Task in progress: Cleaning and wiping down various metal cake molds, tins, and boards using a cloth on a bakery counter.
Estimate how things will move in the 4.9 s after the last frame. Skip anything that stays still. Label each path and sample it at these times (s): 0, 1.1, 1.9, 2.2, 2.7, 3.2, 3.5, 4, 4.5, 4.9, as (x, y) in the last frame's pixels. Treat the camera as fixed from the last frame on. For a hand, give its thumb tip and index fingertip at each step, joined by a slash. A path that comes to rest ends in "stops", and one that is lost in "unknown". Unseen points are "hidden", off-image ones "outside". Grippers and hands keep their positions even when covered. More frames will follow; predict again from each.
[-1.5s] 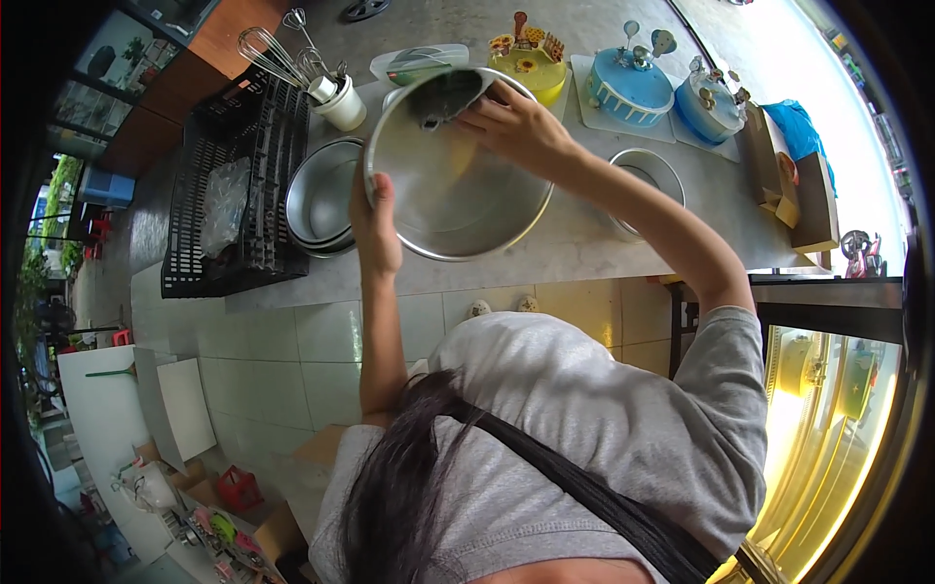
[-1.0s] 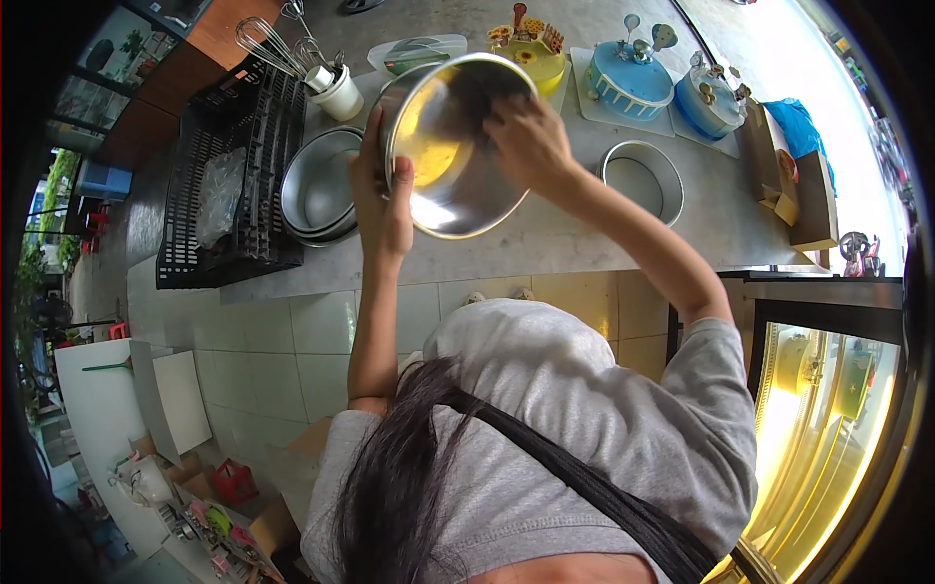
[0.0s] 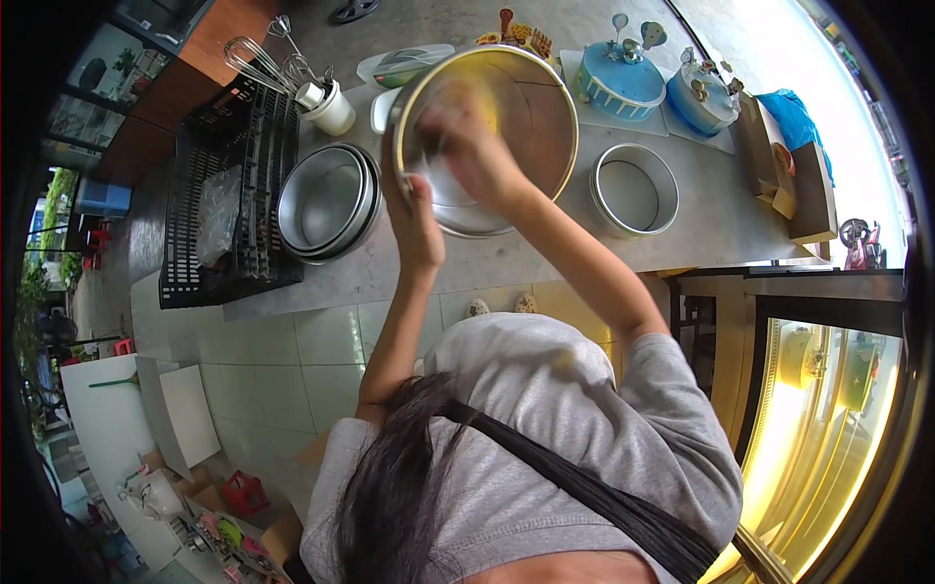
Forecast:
gray cleaning cloth: (435, 128) (474, 74) (409, 167) (436, 81) (382, 95) (394, 183) (417, 129) (417, 172) (442, 118) (406, 190)
large round metal cake pan: (482, 142) (479, 126) (449, 137) (466, 125) (436, 111) (423, 129) (449, 141) (456, 137) (459, 140) (438, 142)
left hand: (390, 179)/(390, 153) (399, 156)/(390, 134) (361, 156)/(368, 135) (377, 149)/(358, 116) (345, 147)/(342, 120) (342, 161)/(335, 123) (387, 154)/(360, 123) (379, 158)/(374, 132) (395, 165)/(368, 130) (366, 166)/(356, 134)
right hand: (439, 140)/(426, 117) (455, 73)/(474, 61) (419, 178)/(407, 160) (423, 107)/(420, 89) (401, 151)/(375, 124) (405, 193)/(388, 168) (439, 180)/(419, 148) (426, 183)/(410, 147) (439, 156)/(435, 142) (418, 195)/(411, 183)

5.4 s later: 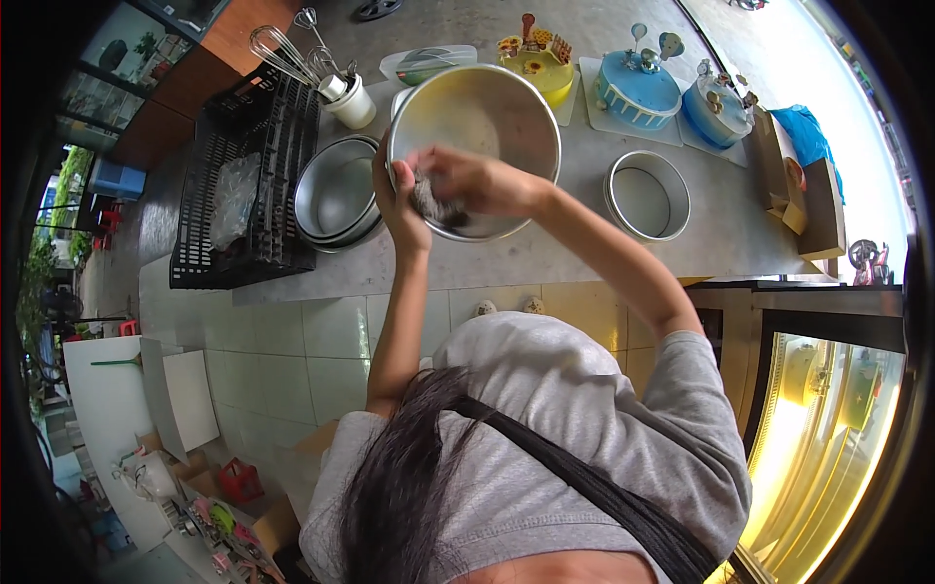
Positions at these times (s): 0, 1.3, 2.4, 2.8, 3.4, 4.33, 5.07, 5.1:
gray cleaning cloth: (435, 201) (436, 158) (438, 209) (404, 147) (472, 204) (530, 84) (520, 117) (518, 121)
large round metal cake pan: (473, 153) (487, 139) (439, 151) (476, 199) (410, 133) (461, 141) (479, 194) (476, 195)
left hand: (396, 157)/(401, 138) (411, 162)/(393, 129) (365, 168)/(362, 148) (416, 174)/(406, 146) (402, 199)/(329, 171) (442, 178)/(364, 136) (435, 174)/(425, 110) (441, 174)/(428, 111)
right hand: (463, 220)/(440, 213) (445, 163)/(428, 143) (450, 209)/(425, 193) (429, 149)/(406, 132) (466, 157)/(462, 166) (528, 99)/(524, 72) (488, 138)/(452, 114) (480, 142)/(446, 120)

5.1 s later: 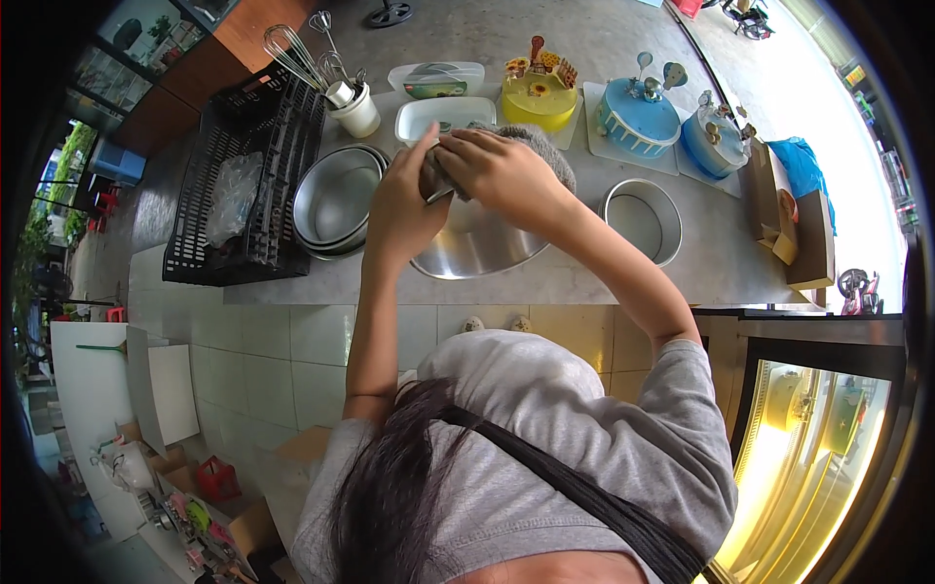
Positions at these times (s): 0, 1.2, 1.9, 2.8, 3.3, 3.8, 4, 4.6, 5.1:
gray cleaning cloth: (523, 146) (559, 127) (563, 150) (440, 170) (537, 123) (470, 135) (403, 100) (526, 78) (410, 124)
large round metal cake pan: (476, 216) (483, 152) (496, 150) (473, 155) (481, 171) (458, 99) (460, 134) (460, 133) (447, 156)
left hand: (443, 192)/(435, 128) (427, 172)/(402, 130) (423, 150)/(457, 144) (463, 178)/(462, 156) (388, 157)/(420, 152) (395, 132)/(420, 124) (399, 130)/(401, 103) (389, 152)/(419, 163) (413, 163)/(431, 158)
right hand: (484, 164)/(453, 140) (545, 133)/(551, 92) (515, 173)/(502, 137) (454, 179)/(463, 127) (535, 94)/(508, 92) (447, 168)/(453, 120) (413, 130)/(388, 90) (520, 36)/(491, 55) (408, 133)/(397, 80)

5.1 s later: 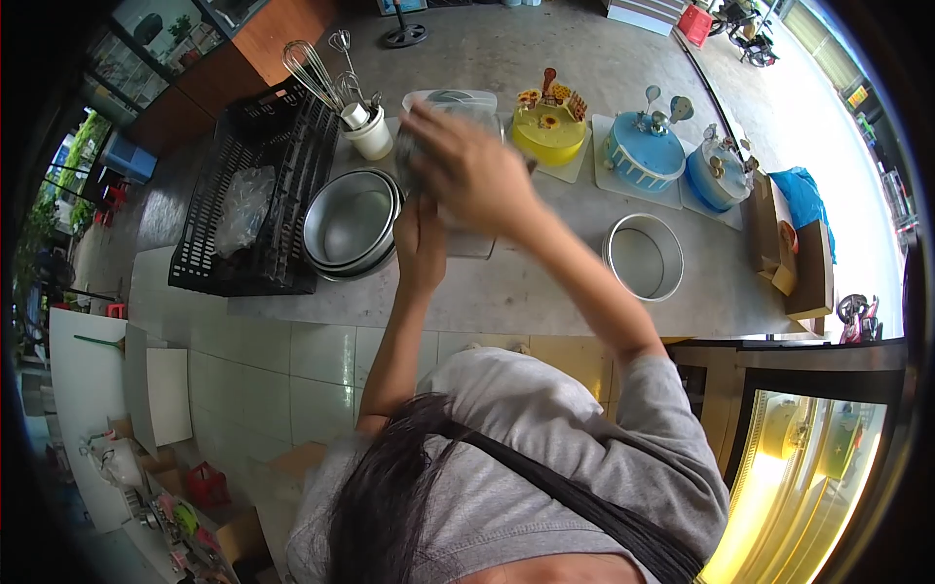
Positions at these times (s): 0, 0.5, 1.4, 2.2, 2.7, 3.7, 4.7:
gray cleaning cloth: (427, 158) (546, 160) (430, 161) (429, 190) (471, 209) (517, 127) (415, 199)
large round metal cake pan: (460, 190) (469, 186) (469, 189) (467, 183) (406, 163) (432, 164) (448, 212)
left hand: (426, 196)/(444, 191) (377, 190)/(403, 171) (399, 192)/(418, 178) (414, 186)/(422, 174) (355, 195)/(380, 192) (323, 193)/(351, 165) (411, 185)/(422, 167)
right hand: (424, 167)/(416, 112) (551, 155)/(528, 149) (446, 167)/(440, 113) (416, 203)/(403, 155) (480, 174)/(463, 195) (519, 99)/(487, 76) (415, 177)/(417, 147)

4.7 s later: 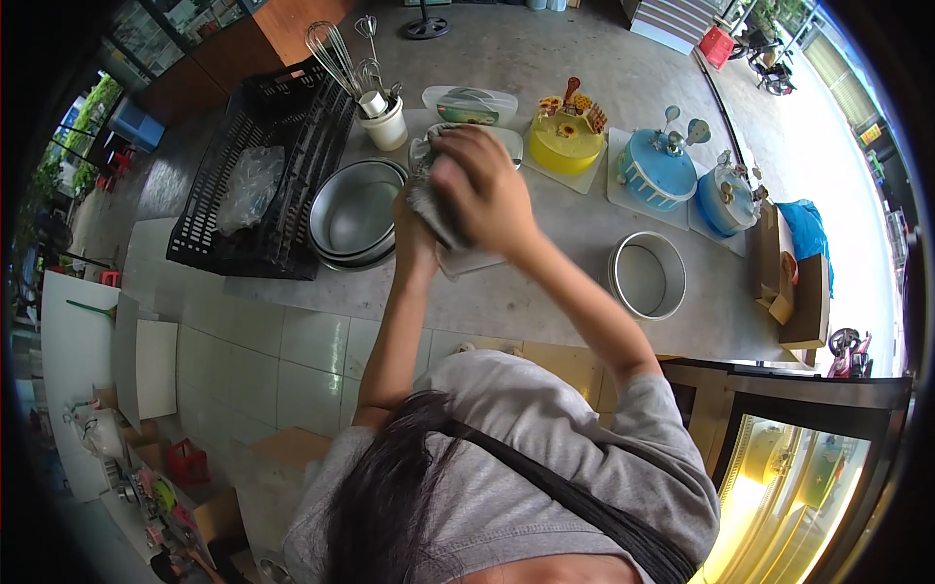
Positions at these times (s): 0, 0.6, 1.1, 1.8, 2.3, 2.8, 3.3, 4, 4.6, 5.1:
gray cleaning cloth: (435, 197) (555, 146) (593, 245) (651, 323) (639, 331) (632, 327) (598, 313) (607, 318) (681, 340) (676, 320)
large round metal cake pan: (460, 212) (507, 238) (492, 178) (523, 248) (528, 265) (526, 271) (526, 271) (528, 275) (657, 279) (671, 265)
nested small metal cake tins: (647, 274) (647, 274) (647, 274) (647, 274) (642, 274) (611, 249) (552, 253) (556, 254) (689, 274) (704, 266)
left hand: (429, 181)/(442, 164) (420, 190)/(451, 189) (439, 192)/(450, 176) (537, 298)/(539, 289) (528, 311)/(535, 305) (423, 308)/(394, 292) (430, 312)/(398, 298) (493, 242)/(482, 246) (472, 210)/(449, 190) (382, 233)/(372, 243)
right hand: (437, 174)/(441, 144) (579, 147)/(560, 137) (604, 194)/(580, 180) (677, 293)/(657, 307) (651, 307)/(648, 315) (638, 290)/(636, 297) (591, 278)/(592, 284) (597, 276)/(594, 288) (693, 316)/(688, 322) (719, 310)/(723, 314)

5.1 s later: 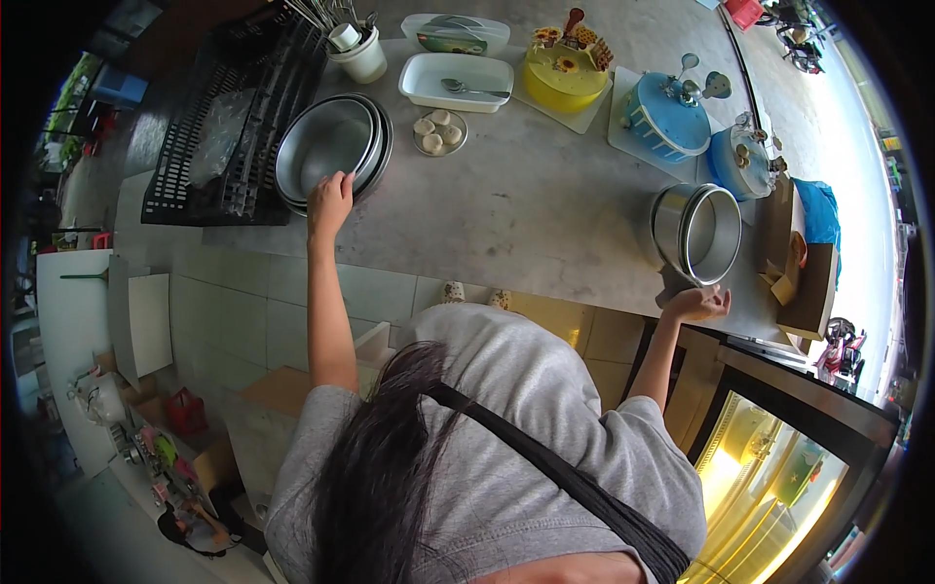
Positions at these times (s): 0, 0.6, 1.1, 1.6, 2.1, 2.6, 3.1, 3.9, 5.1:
gray cleaning cloth: (672, 286) (537, 248) (586, 282) (559, 295) (552, 294) (552, 296) (558, 300) (554, 306) (541, 283)
loose-bottom metal cake pan ring: (326, 149) (382, 108) (521, 202) (504, 236) (494, 240) (495, 241) (501, 239) (502, 240) (481, 220)
round metal pan base disc: (330, 155) (388, 119) (518, 205) (485, 225) (476, 225) (474, 227) (309, 143) (327, 146) (329, 158)
left hand: (352, 174)/(343, 185) (394, 204)/(396, 203) (492, 263)/(489, 259) (514, 262)/(501, 218) (492, 257)/(484, 222) (454, 225)/(453, 212) (303, 158)/(315, 132) (327, 160)/(349, 138) (499, 262)/(486, 258)
right hand: (719, 285)/(724, 290) (543, 178)/(524, 175) (602, 227)/(575, 220) (544, 247)/(533, 245) (530, 250)/(517, 248) (534, 251)/(523, 255) (554, 249)/(532, 248) (556, 260)/(534, 249) (556, 237)/(537, 242)

